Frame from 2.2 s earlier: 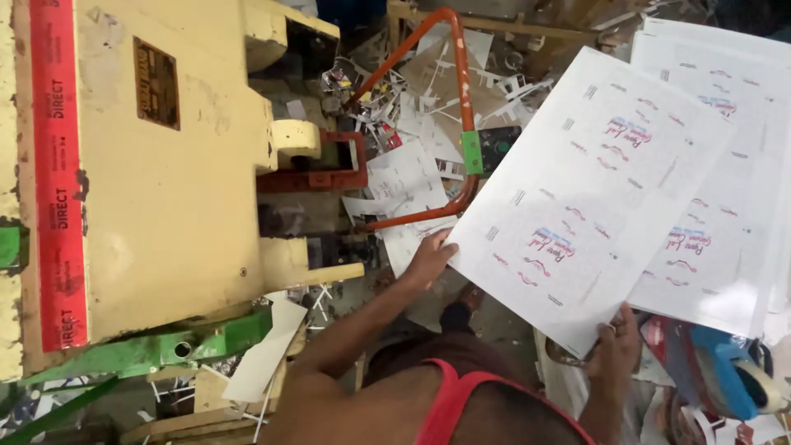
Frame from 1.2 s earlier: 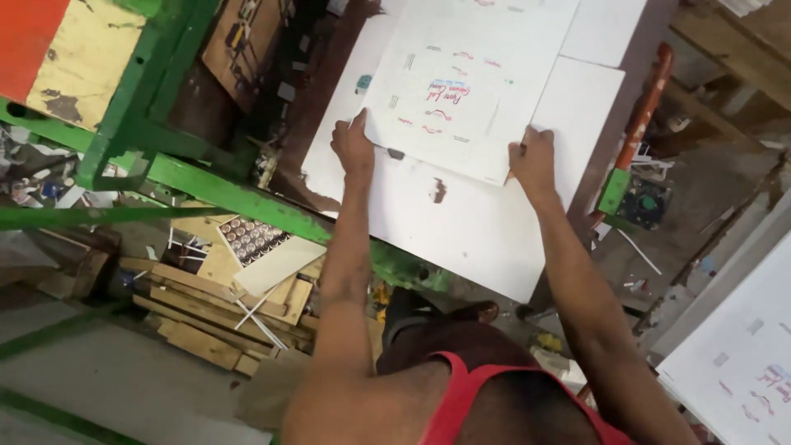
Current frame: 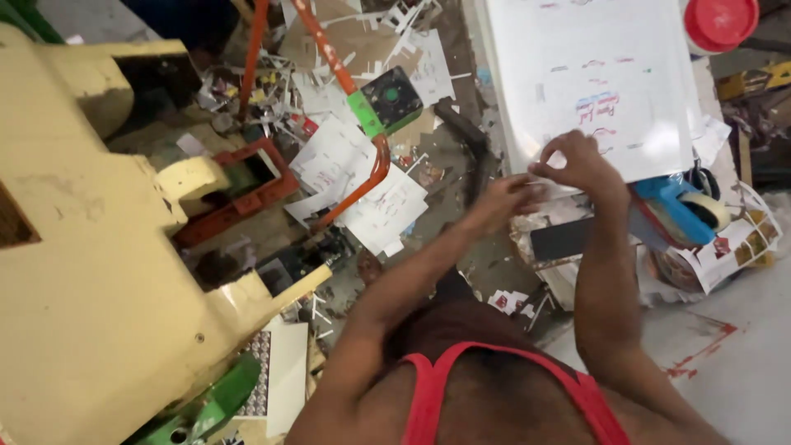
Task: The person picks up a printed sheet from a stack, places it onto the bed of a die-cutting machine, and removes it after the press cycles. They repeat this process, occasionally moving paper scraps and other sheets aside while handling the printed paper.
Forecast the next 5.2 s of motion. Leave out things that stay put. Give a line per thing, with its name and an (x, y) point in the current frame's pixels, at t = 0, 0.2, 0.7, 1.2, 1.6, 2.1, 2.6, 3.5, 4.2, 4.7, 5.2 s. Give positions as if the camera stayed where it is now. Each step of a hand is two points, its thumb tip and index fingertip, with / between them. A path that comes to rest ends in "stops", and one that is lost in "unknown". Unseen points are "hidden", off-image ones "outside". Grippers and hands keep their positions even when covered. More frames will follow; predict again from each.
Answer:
white printed sheet: (587, 68) (587, 61) (443, 128) (141, 171) (86, 233) hidden hidden hidden hidden hidden hidden
white printed sheet: hidden hidden (550, 126) (550, 126) (550, 126) (550, 126) (597, 77) (103, 235) outside hidden hidden
white printed sheet: hidden hidden hidden hidden hidden hidden hidden (492, 208) (492, 208) (598, 63) (623, 57)
left hand: (539, 192)/(540, 179) (508, 188)/(513, 185) (349, 248)/(339, 219) (141, 273)/(113, 266) (107, 328)/(95, 320) (247, 265)/(253, 247) (549, 183)/(547, 171) (135, 284)/(107, 273) outside (397, 223)/(401, 211) (611, 158)/(613, 119)
right hand: (538, 172)/(548, 161) (566, 185)/(574, 171) (508, 166)/(485, 159) (239, 153)/(228, 113) (202, 203)/(182, 191) (531, 179)/(552, 163) (544, 164)/(552, 151) (265, 178)/(254, 137) (469, 183)/(495, 140) (557, 197)/(574, 184) (705, 134)/(705, 122)

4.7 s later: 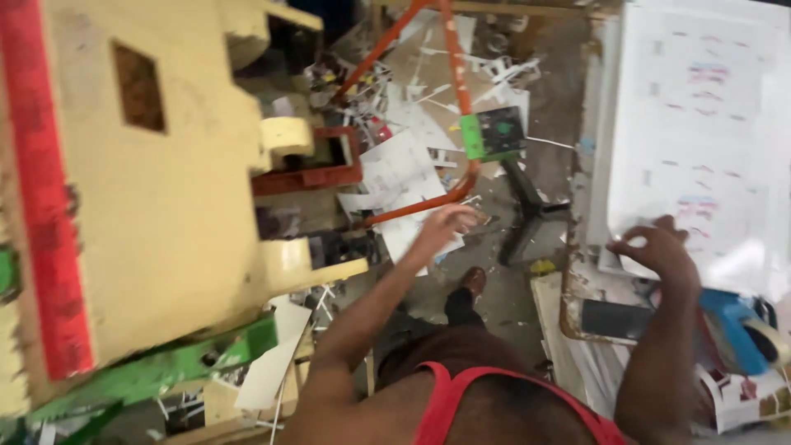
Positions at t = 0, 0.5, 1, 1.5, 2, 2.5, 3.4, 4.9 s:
white printed sheet: (702, 136) (741, 130) (421, 126) (195, 134) hidden hidden hidden hidden
white printed sheet: hidden (642, 169) (642, 169) (642, 169) (642, 169) (709, 154) (439, 135) hidden
white printed sheet: hidden hidden hidden hidden hidden hidden (634, 213) (690, 142)
left hand: (465, 221)/(471, 212) (692, 217)/(702, 186) (343, 231)/(344, 197) (186, 217)/(183, 203) (226, 315)/(226, 304) (572, 247)/(582, 245) (341, 243)/(350, 220) (564, 247)/(573, 246)
right hand: (610, 249)/(627, 243) (770, 230)/(771, 220) (526, 184)/(516, 155) (313, 146)/(308, 134) (586, 245)/(620, 232) (612, 247)/(624, 243) (492, 193)/(500, 149) (609, 246)/(619, 241)

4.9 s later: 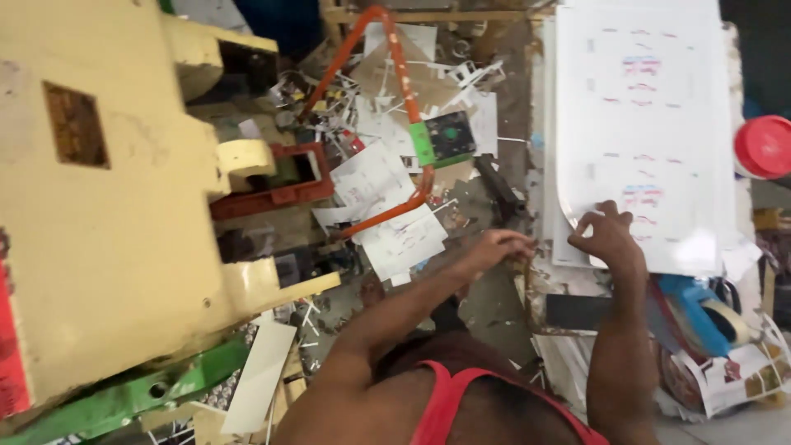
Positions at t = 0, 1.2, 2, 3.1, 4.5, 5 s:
white printed sheet: (640, 133) (239, 139) hidden hidden hidden hidden
white printed sheet: hidden (567, 224) (567, 224) (601, 182) hidden hidden
white printed sheet: hidden hidden hidden (689, 219) (666, 147) (664, 165)
left hand: (521, 243)/(531, 241) (200, 221)/(185, 204) (290, 274)/(296, 260) (492, 262)/(508, 222) (331, 225)/(340, 215) (560, 255)/(567, 255)
right hand: (569, 239)/(579, 234) (327, 150)/(336, 112) (573, 261)/(601, 239) (583, 248)/(581, 219) (603, 251)/(607, 239) (591, 226)/(603, 218)

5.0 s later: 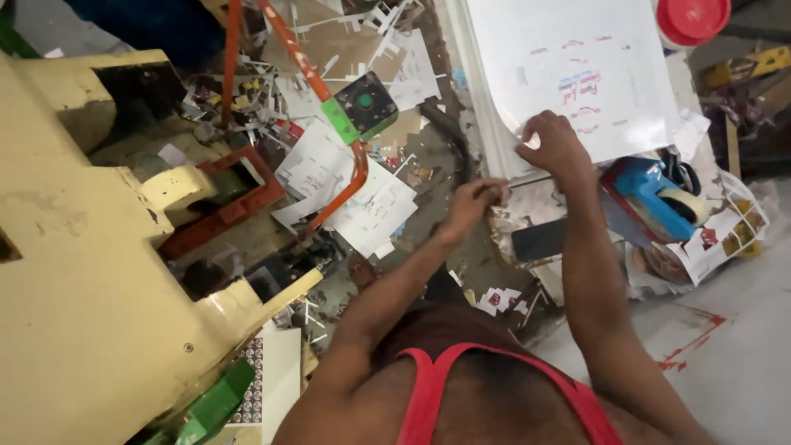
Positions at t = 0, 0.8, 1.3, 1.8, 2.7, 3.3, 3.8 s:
white printed sheet: (569, 62) (569, 60) (560, 58) (559, 57) (536, 59) (531, 62) (501, 53)
stack of printed sheets: (565, 74) (567, 72) (561, 67) (561, 66) (541, 83) (528, 94) (528, 94)
left hand: (497, 190)/(506, 187) (527, 169)/(490, 146) (517, 172)/(486, 149) (530, 189)/(512, 167) (476, 179)/(478, 175) (450, 232)/(454, 226) (441, 156)/(427, 127)
right hand: (518, 150)/(528, 137) (658, 89)/(655, 111) (656, 99)/(651, 114) (660, 114)/(656, 115) (456, 162)/(485, 128) (467, 143)/(481, 135) (455, 146)/(461, 133)

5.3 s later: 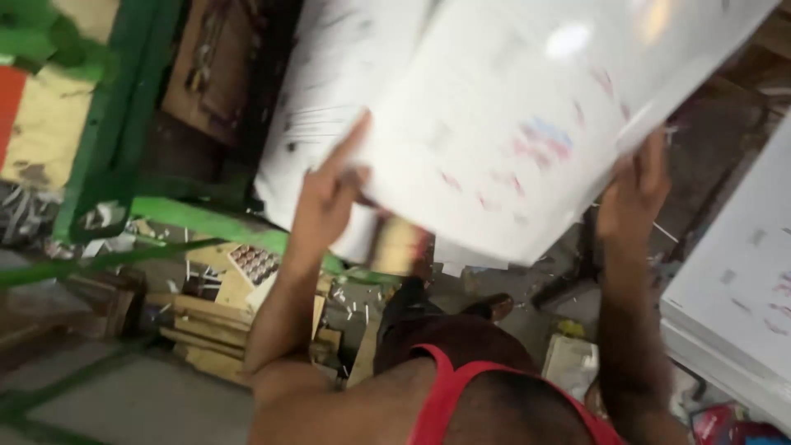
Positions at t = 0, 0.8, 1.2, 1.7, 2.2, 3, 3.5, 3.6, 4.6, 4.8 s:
white printed sheet: (544, 111) (358, 70) hidden hidden hidden hidden hidden hidden hidden hidden
white printed sheet: (742, 260) (742, 260) (742, 260) outside outside (360, 69) hidden hidden hidden hidden
white printed sheet: hidden hidden hidden hidden (786, 264) (786, 264) (786, 264) (786, 264) (761, 237) (642, 170)
left hand: (366, 174)/(376, 152) (277, 142)/(265, 125) (356, 245)/(341, 233) (648, 264)/(652, 264) (745, 309)/outside (296, 140)/(297, 128) (290, 236)/(286, 222) (328, 252)/(315, 235) (658, 308)/(719, 265) (494, 273)/(529, 238)
right hand: (628, 148)/(648, 110) (544, 93)/(550, 78) (642, 284)/(677, 282) (668, 274)/(684, 273) outside/(760, 324) (438, 126)/(443, 102) (653, 293)/(695, 292) (657, 300)/(691, 300) (738, 340)/(745, 320) (635, 260)/(644, 238)

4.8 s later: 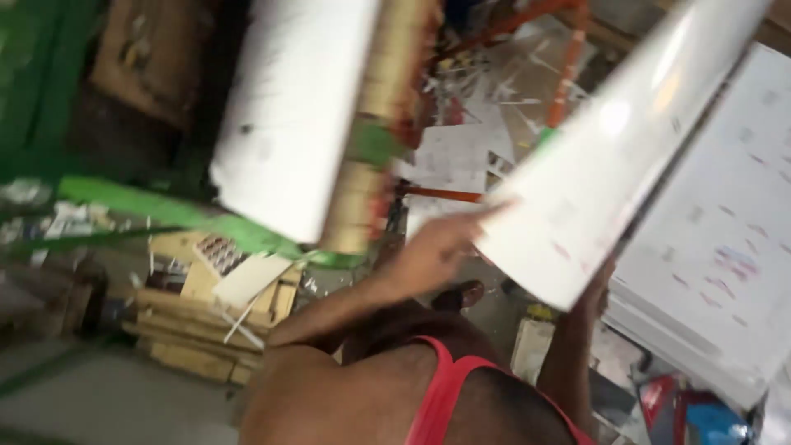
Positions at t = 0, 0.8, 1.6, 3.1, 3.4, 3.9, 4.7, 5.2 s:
white printed sheet: (612, 155) (310, 56) hidden hidden hidden hidden hidden hidden
white printed sheet: (723, 222) (723, 222) (773, 208) (348, 46) (274, 53) hidden hidden hidden
white printed sheet: hidden hidden hidden (746, 240) (746, 240) (746, 240) (685, 236) (413, 66)
left hand: (468, 241)/(503, 204) (236, 129)/(230, 111) (592, 245)/(598, 251) (264, 131)/(264, 117) (298, 243)/(324, 236) (586, 252)/(592, 253) (594, 298)/(650, 270) (305, 141)/(309, 114)
right hand: (603, 238)/(612, 217) (513, 139)/(515, 116) (640, 267)/(652, 267) (473, 112)/(475, 88) (634, 272)/(679, 268) (624, 268)/(654, 267) (675, 301)/(661, 274) (464, 132)/(476, 103)

